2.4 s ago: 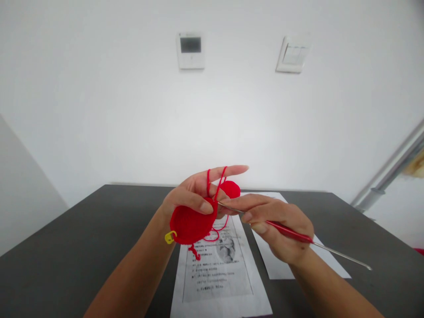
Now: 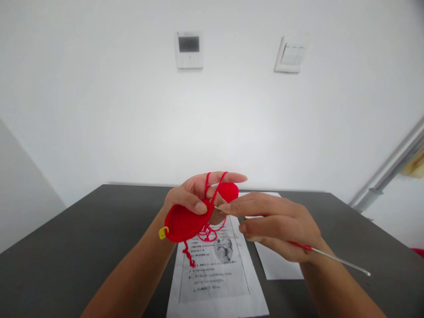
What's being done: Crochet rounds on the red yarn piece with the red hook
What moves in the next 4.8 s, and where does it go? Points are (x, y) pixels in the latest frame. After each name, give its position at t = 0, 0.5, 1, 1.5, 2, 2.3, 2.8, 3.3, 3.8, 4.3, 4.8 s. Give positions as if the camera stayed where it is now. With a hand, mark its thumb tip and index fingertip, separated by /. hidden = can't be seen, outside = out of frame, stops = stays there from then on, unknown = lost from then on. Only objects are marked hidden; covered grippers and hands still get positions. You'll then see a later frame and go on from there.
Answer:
red crocheted round piece: (187, 222) (191, 230) (189, 229) (199, 224) (214, 213) (213, 205) (214, 210) (218, 208) (219, 203) (224, 203) (223, 195)
red-handled crochet hook: (293, 243) (284, 208) (278, 203) (285, 220) (279, 220) (281, 213) (288, 207) (287, 214) (264, 218) (263, 222) (251, 218)
left hand: (204, 213)/(242, 180) (210, 221)/(249, 188) (209, 220)/(248, 186) (219, 209)/(237, 169) (229, 197)/(230, 159) (224, 188)/(225, 159) (224, 189)/(220, 156) (224, 189)/(221, 152) (227, 186)/(213, 148) (232, 185)/(215, 154) (229, 181)/(208, 146)
right hand: (253, 238)/(239, 242) (259, 215)/(252, 218) (259, 209)/(253, 210) (253, 220)/(242, 218) (242, 210)/(231, 210) (245, 205)/(237, 202) (253, 201)/(243, 206) (247, 203)/(236, 209) (234, 203)/(228, 200) (234, 202)/(227, 194) (228, 198)/(224, 193)

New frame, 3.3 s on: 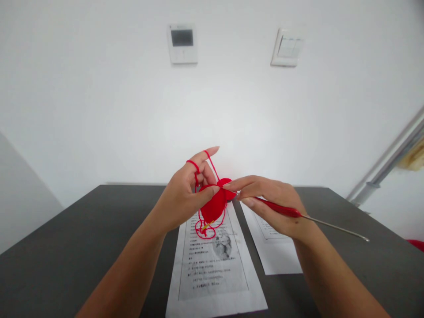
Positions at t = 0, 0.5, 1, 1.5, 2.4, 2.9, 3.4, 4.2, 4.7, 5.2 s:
red crocheted round piece: (215, 205) (215, 200) (220, 200) (220, 192) (217, 193) (216, 213) (212, 219) (209, 212) (210, 213) (214, 208)
red-handled crochet hook: (284, 209) (261, 214) (260, 218) (248, 214) (272, 201) (275, 183) (258, 184) (269, 223) (271, 221) (258, 217)
left hand: (220, 186)/(217, 148) (223, 183)/(208, 144) (228, 181)/(212, 151) (225, 177)/(204, 143) (217, 181)/(211, 147) (227, 196)/(225, 156) (225, 197)/(234, 159) (220, 193)/(228, 165) (223, 194)/(229, 163) (225, 188)/(225, 153)
right hand: (243, 199)/(232, 205) (231, 200)/(224, 197) (230, 198)/(223, 190) (225, 194)/(221, 189) (236, 192)/(229, 192) (256, 183)/(251, 190) (251, 180)/(248, 188) (237, 212)/(225, 210) (234, 210)/(226, 211) (227, 200)/(221, 200)

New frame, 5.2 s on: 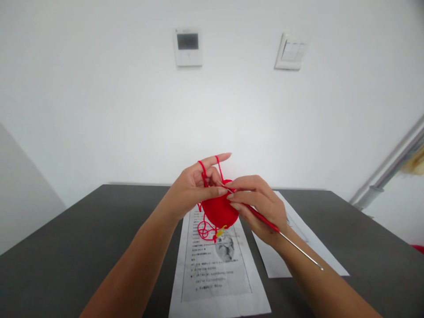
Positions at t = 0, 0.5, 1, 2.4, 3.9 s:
red crocheted round piece: (220, 209) (223, 198) (218, 210) (201, 218) (207, 229)
red-handled crochet hook: (264, 219) (247, 220) (266, 216) (284, 201) (292, 200)
left hand: (230, 191)/(230, 155) (232, 182)/(227, 153) (225, 194)/(228, 162) (221, 202)/(240, 175) (227, 214)/(252, 193)
right hand: (233, 202)/(227, 202) (226, 199)/(225, 200) (234, 200)/(229, 197) (254, 205)/(246, 204) (274, 213)/(266, 213)

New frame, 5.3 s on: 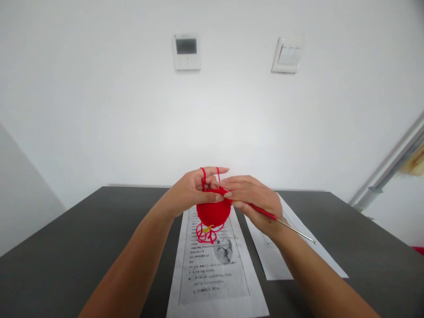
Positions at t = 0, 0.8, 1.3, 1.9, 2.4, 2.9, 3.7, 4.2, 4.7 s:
red crocheted round piece: (214, 208) (215, 210) (219, 208) (221, 201) (212, 217) (216, 225) stops
red-handled crochet hook: (263, 212) (261, 201) (266, 195) (245, 185) (231, 201) (233, 207) stops
left hand: (226, 199)/(227, 171) (226, 201)/(229, 166) (229, 201)/(226, 161) (229, 184)/(228, 186) (219, 199)/(219, 200) (221, 208)/(221, 206) (223, 211)/(222, 207) stops
right hand: (232, 202)/(220, 200) (231, 195)/(228, 193) (239, 189)/(237, 190) (227, 181)/(226, 185) (219, 195)/(216, 197) (220, 203)/(219, 209) (222, 203)/(222, 209) (223, 199)/(220, 207) (225, 196)/(220, 207)

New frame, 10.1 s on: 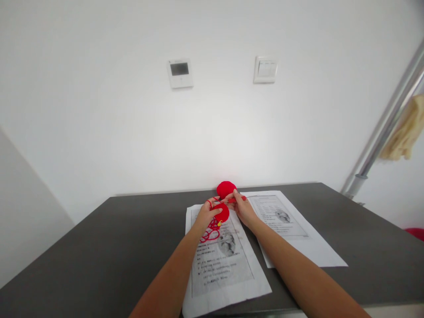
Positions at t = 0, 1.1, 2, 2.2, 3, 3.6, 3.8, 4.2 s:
red-handled crochet hook: (240, 199) (238, 200) (240, 202) (240, 203) (231, 214) (233, 208) (236, 204) (235, 208)
left hand: (223, 207)/(220, 198) (220, 206)/(217, 195) (221, 208)/(218, 199) (221, 208)/(218, 198) (214, 207)/(214, 198) (215, 206)/(214, 198) (213, 199)/(213, 196) (212, 197)/(214, 197)
right hand: (233, 189)/(227, 199) (224, 200)/(224, 202) (226, 203)/(226, 207) (225, 204)/(226, 208) (220, 211)/(217, 212) (221, 206)/(218, 208) (222, 203)/(218, 205) (222, 204)/(218, 203)

